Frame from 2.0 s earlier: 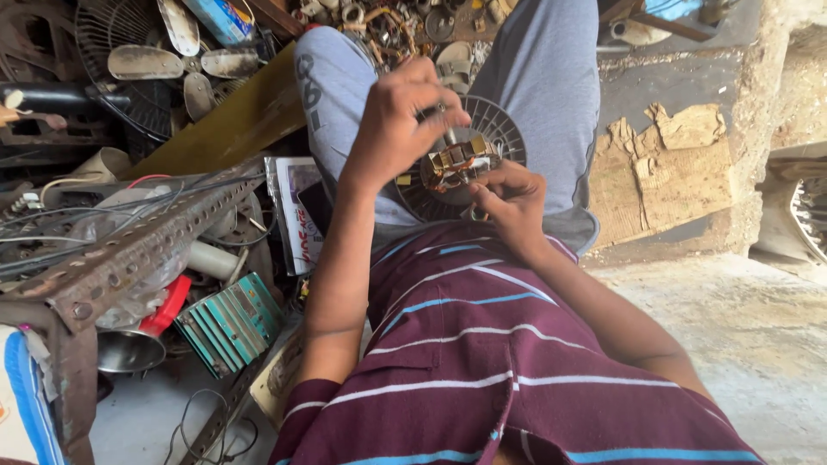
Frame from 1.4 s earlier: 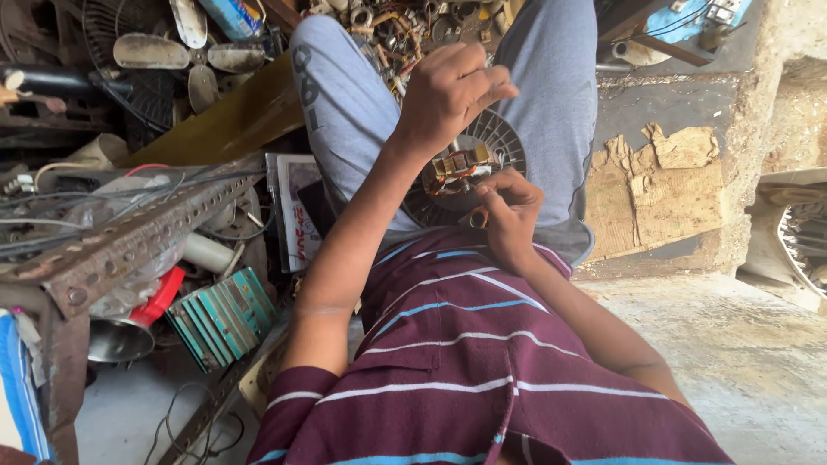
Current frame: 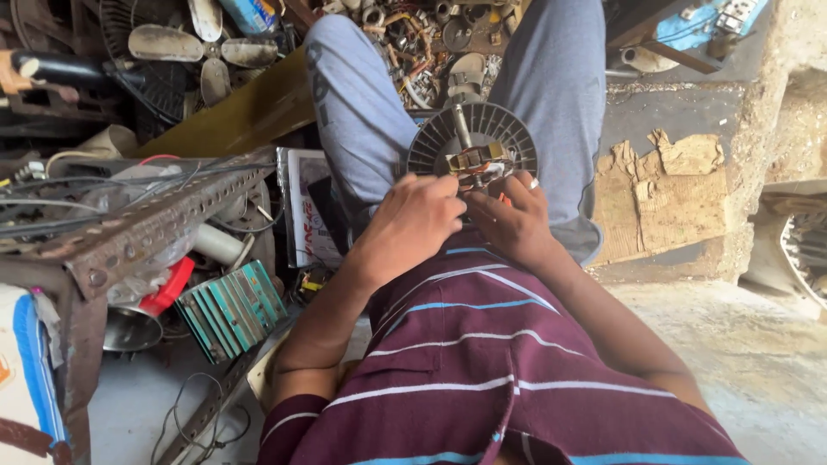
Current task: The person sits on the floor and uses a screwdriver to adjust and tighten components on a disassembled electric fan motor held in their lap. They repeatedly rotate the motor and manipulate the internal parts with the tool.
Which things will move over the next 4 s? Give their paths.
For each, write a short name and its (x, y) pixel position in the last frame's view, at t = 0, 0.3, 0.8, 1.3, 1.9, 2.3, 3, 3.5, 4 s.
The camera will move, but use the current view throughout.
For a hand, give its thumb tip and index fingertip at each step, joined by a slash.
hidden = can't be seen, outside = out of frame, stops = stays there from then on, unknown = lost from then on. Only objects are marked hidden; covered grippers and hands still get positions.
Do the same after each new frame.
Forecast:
fan motor stator with copper windings: (478, 165) (471, 166) (471, 192) (487, 168) (470, 169) (474, 166) (471, 175) (467, 170) (461, 162)
left hand: (459, 219)/(454, 214) (481, 117)/(470, 120) (453, 212)/(446, 206) (467, 167)/(465, 169) (453, 203)/(451, 194) (466, 205)/(459, 210) (496, 127)/(481, 114) (467, 124)/(452, 121) (472, 164)/(449, 113)
right hand: (475, 211)/(471, 192) (481, 184)/(488, 181) (484, 150)/(464, 169) (475, 195)/(482, 189) (485, 127)/(470, 144) (476, 202)/(479, 190) (485, 138)/(488, 141) (478, 132)/(481, 135) (464, 126)/(465, 127)

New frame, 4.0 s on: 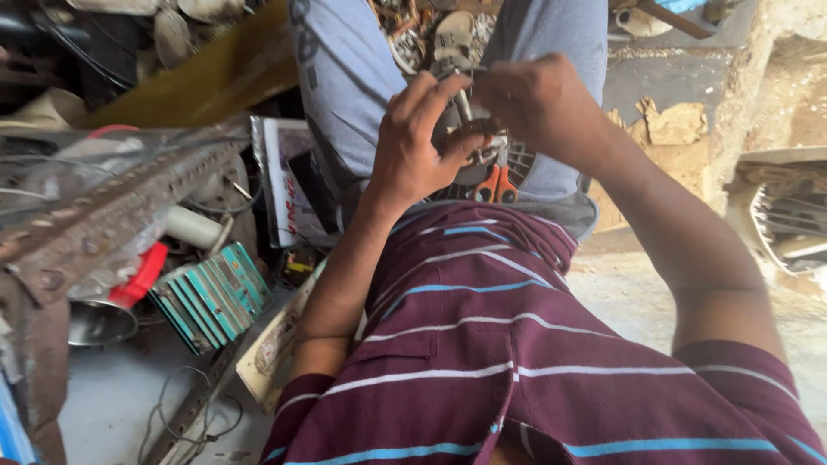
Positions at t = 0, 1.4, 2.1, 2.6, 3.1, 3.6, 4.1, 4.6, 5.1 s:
fan motor stator with copper windings: (476, 139) (470, 127) (460, 131) (461, 130) (461, 129) (460, 133) (459, 134) (459, 132) (465, 130)
thin copper wire strand: hidden hidden (455, 87) (449, 87) (445, 74) (431, 75) (445, 71) (450, 92) (445, 72)
left hand: (488, 142)/(468, 83) (467, 141)/(459, 135) (461, 149)/(449, 141) (464, 149)/(453, 142) (476, 146)/(469, 141) (476, 150)/(474, 139) (474, 148)/(475, 137) (474, 149)/(478, 133) (472, 143)/(479, 129)
right hand: (482, 99)/(483, 99) (434, 104)/(432, 100) (462, 99)/(456, 96) (457, 106)/(462, 109) (458, 103)/(459, 109) (448, 103)/(464, 107) (452, 90)/(468, 98) (462, 117)/(471, 97) (479, 121)/(481, 110)

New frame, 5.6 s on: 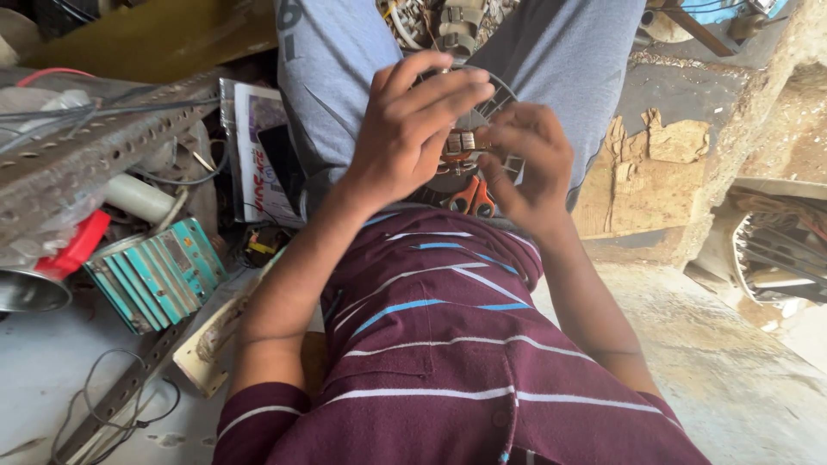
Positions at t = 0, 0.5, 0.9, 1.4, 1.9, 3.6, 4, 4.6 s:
fan motor stator with copper windings: (463, 147) (450, 155) (448, 153) (459, 148) (471, 148) (485, 136) (489, 145) (474, 137)
left hand: (461, 116)/(485, 91) (479, 121)/(471, 109) (485, 117)/(472, 106) (504, 102)/(490, 91) (506, 107)/(487, 95) (495, 130)/(507, 108) (489, 143)/(493, 134) (476, 133)/(473, 129)
right hand: (481, 158)/(484, 140) (483, 152)/(484, 144) (483, 152)/(484, 142) (485, 149)/(491, 140) (511, 154)/(519, 120) (506, 152)/(509, 120) unknown

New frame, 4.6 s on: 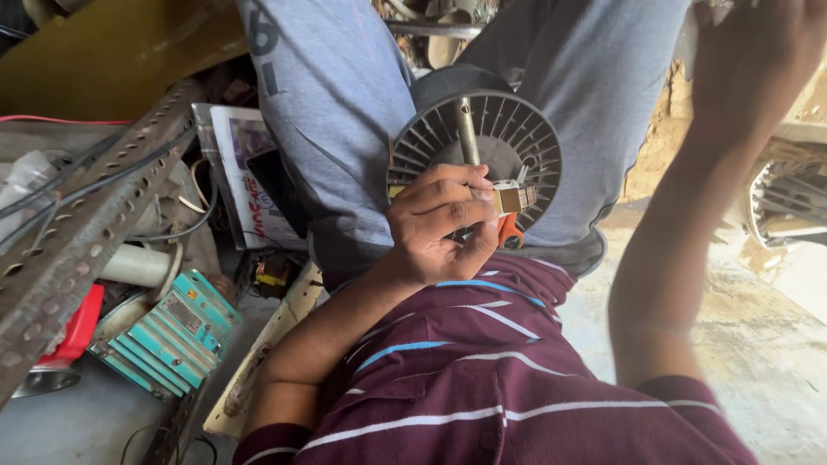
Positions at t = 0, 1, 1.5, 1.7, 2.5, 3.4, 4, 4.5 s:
fan motor stator with copper windings: (494, 201) (492, 198) (492, 197) (494, 196) (498, 201) (491, 222) (499, 216) (490, 205)
blue-handled screwdriver: hidden (629, 136) (624, 147) (623, 158) (688, 161) (599, 282) stops
left hand: (498, 210)/(495, 209) (492, 213)/(492, 212) (493, 211)/(492, 208) (492, 209)/(494, 208) (509, 224)/(505, 214) (456, 271)/(425, 231) (476, 306)/(456, 295) (518, 180)/(502, 173)
right hand: (776, 11)/(758, 24) (528, 178)/(523, 174) (523, 187)/(523, 183) (519, 193)/(519, 191) (576, 170)/(565, 172) (546, 244)/(553, 239) (498, 273)/(483, 264) (507, 237)/(510, 244)

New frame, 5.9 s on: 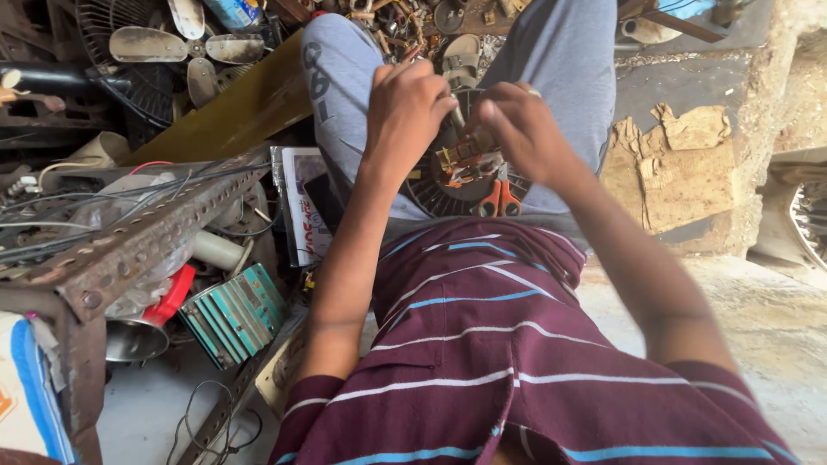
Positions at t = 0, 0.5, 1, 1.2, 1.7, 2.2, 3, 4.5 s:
left hand: (456, 107)/(442, 107) (459, 224)/(449, 228) (465, 94)/(455, 90) (445, 115)/(430, 113) (460, 218)/(452, 216) (472, 109)/(459, 105) (441, 105)/(427, 103) (447, 95)/(434, 95)
right hand: (486, 116)/(474, 130) (480, 195)/(464, 174) (487, 159)/(495, 151) (480, 109)/(472, 132) (479, 200)/(467, 183) (497, 161)/(505, 156) (468, 171)/(480, 163) (501, 119)/(482, 124)

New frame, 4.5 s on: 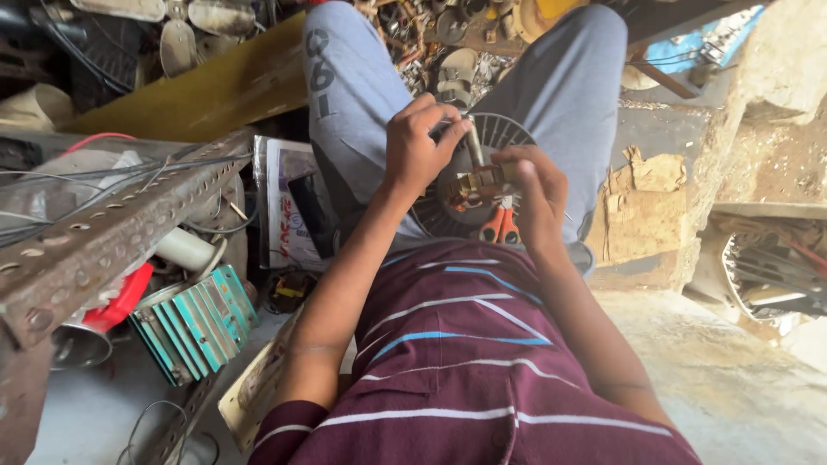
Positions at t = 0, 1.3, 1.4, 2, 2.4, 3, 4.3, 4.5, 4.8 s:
fan motor stator with copper windings: (481, 185) (498, 198) (497, 198) (499, 197) (507, 197) (498, 204) (509, 200) (512, 202) (499, 213)
left hand: (467, 125)/(453, 121) (524, 145)/(514, 140) (508, 145)/(501, 136) (482, 230)/(473, 217) (484, 241)/(480, 243) (471, 131)/(466, 128) (493, 253)/(489, 244) (475, 222)/(469, 218) (440, 143)/(431, 137)
right hand: (525, 166)/(498, 163) (517, 213)/(526, 211) (516, 213)/(527, 210) (524, 153)/(500, 170) (502, 236)/(498, 222) (524, 152)/(503, 169) (497, 244)/(495, 226) (490, 228)/(490, 219) (486, 179)/(480, 168)

